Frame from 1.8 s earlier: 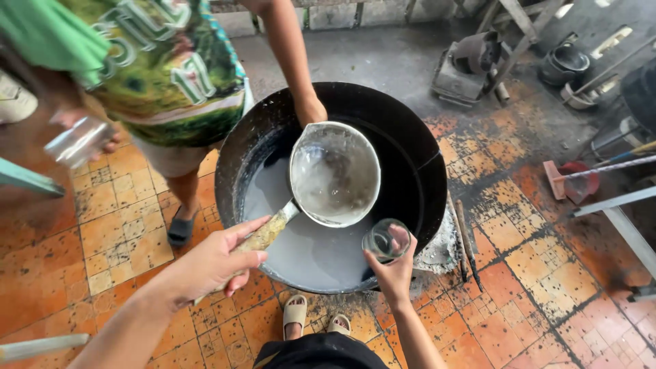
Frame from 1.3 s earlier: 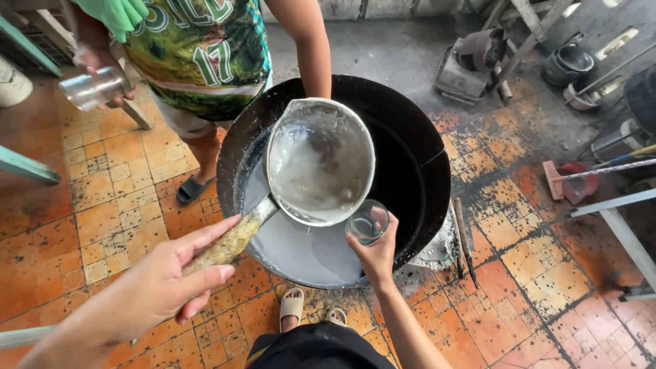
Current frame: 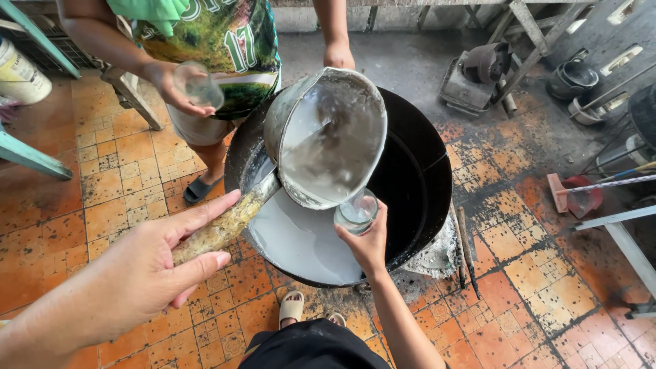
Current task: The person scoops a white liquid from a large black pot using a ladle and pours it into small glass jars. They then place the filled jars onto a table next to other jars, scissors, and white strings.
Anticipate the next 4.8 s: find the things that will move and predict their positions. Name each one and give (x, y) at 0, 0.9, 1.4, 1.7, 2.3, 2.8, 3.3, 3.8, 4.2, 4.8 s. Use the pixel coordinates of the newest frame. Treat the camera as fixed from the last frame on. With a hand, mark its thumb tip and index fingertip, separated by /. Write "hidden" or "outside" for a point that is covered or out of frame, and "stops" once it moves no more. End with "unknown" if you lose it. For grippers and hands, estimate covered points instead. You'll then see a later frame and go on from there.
metal ladle with wooden handle: (320, 149) (327, 150) (330, 151) (331, 153) (338, 161) (352, 152) (345, 146) (312, 221) (322, 206) (298, 195)
small glass jar: (357, 211) (356, 215) (356, 215) (356, 214) (357, 218) (372, 227) (384, 233) (380, 317) (379, 314) (349, 298)
left hand: (226, 262)/(239, 193) (218, 284)/(240, 203) (216, 289)/(241, 210) (214, 295)/(241, 211) (215, 305)/(240, 220) (222, 287)/(244, 209) (238, 256)/(253, 200) (273, 271)/(288, 245) (274, 267)/(292, 234) (279, 267)/(272, 239)
right hand: (336, 225)/(366, 200) (335, 231)/(364, 203) (335, 231)/(365, 202) (334, 231)/(366, 202) (335, 234)/(367, 203) (350, 240)/(382, 206) (364, 251)/(398, 221) (359, 329)/(386, 293) (360, 327)/(384, 290) (332, 318)/(349, 275)

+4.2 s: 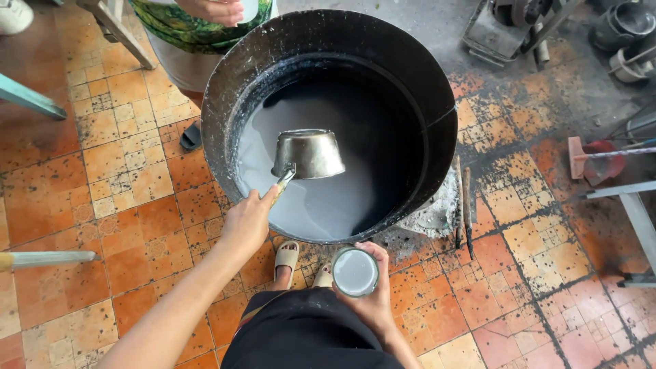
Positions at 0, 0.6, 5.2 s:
metal ladle with wooden handle: (306, 157) (278, 143) hidden
small glass jar: (355, 273) (323, 257) outside
left hand: (253, 218)/(273, 185) (254, 220)/(249, 189) unknown
right hand: (333, 284)/(363, 249) (305, 275)/(326, 232) outside

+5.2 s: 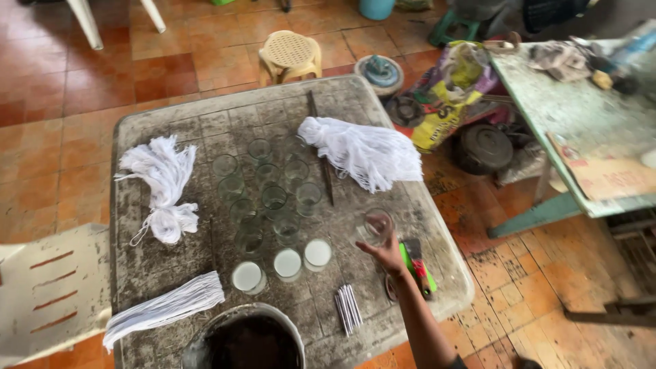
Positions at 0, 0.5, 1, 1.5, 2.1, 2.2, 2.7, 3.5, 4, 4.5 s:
small glass jar: (375, 228) outside outside outside outside hidden hidden hidden hidden hidden
right hand: (356, 242)/(375, 215) outside outside outside outside unknown

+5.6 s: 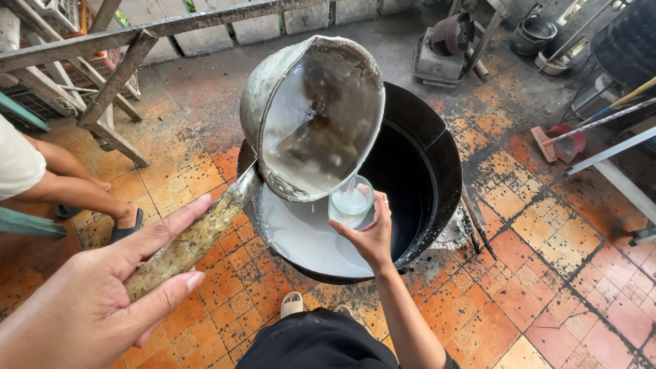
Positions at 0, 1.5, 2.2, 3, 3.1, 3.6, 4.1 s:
metal ladle with wooden handle: (308, 127) (342, 135) (348, 131) (333, 210) (329, 215) (309, 204) (119, 355)
small glass jar: (351, 202) (362, 204) (385, 211) (465, 172) (467, 173) (399, 217) outside
left hand: (194, 283)/(212, 199) (221, 291)/(241, 201) (237, 258)/(255, 196) (295, 275)/(306, 248) (291, 281)/(304, 250) (296, 279)/(284, 245) outside
right hand: (331, 221)/(359, 190) (343, 222)/(371, 189) (365, 227)/(392, 195) (438, 192)/(475, 158) (440, 194)/(477, 158) (381, 243)/(410, 191) outside/(145, 350)

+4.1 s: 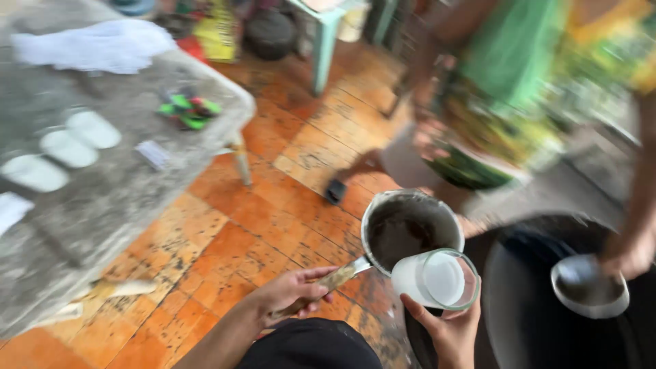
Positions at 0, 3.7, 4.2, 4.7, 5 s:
metal ladle with wooden handle: (408, 232) hidden hidden (523, 316) (634, 362)
small glass jar: (436, 280) (82, 106) (82, 106) hidden hidden
small glass jar: hidden (137, 58) (381, 154) outside outside
right hand: (405, 299)/(454, 261) (146, 29)/(124, 41) (415, 157)/(382, 120) outside outside

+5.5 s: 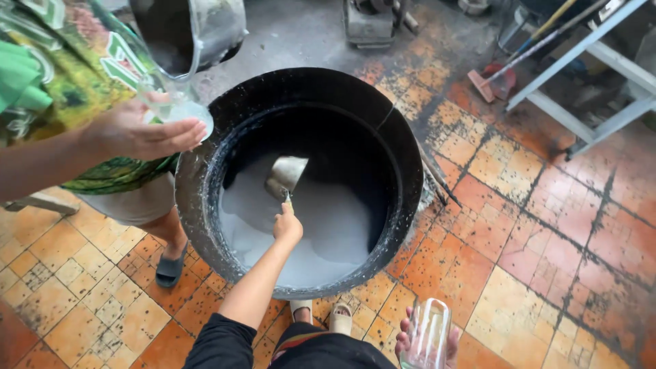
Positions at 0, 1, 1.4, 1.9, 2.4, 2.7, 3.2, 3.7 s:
metal ladle with wooden handle: (287, 178) (273, 189) (272, 194) (261, 176) (265, 175) (265, 174) (255, 171) (255, 169)
small glass jar: (426, 334) (372, 280) (365, 249) (353, 207) (334, 202) (329, 198) (320, 200) (320, 201)
left hand: (290, 215)/(285, 204) (263, 220)/(263, 218) (236, 265)/(230, 244) (202, 297)/(202, 253) (197, 315)/(199, 259) (199, 317)/(201, 256) (188, 325)/(186, 259) (192, 331)/(189, 259)
right hand: (458, 329)/(407, 310) (348, 301)/(376, 251) (341, 265)/(372, 223) (336, 221)/(359, 188) (319, 218)/(339, 183) (312, 216)/(330, 180) (306, 219)/(323, 181) (307, 222)/(324, 183)

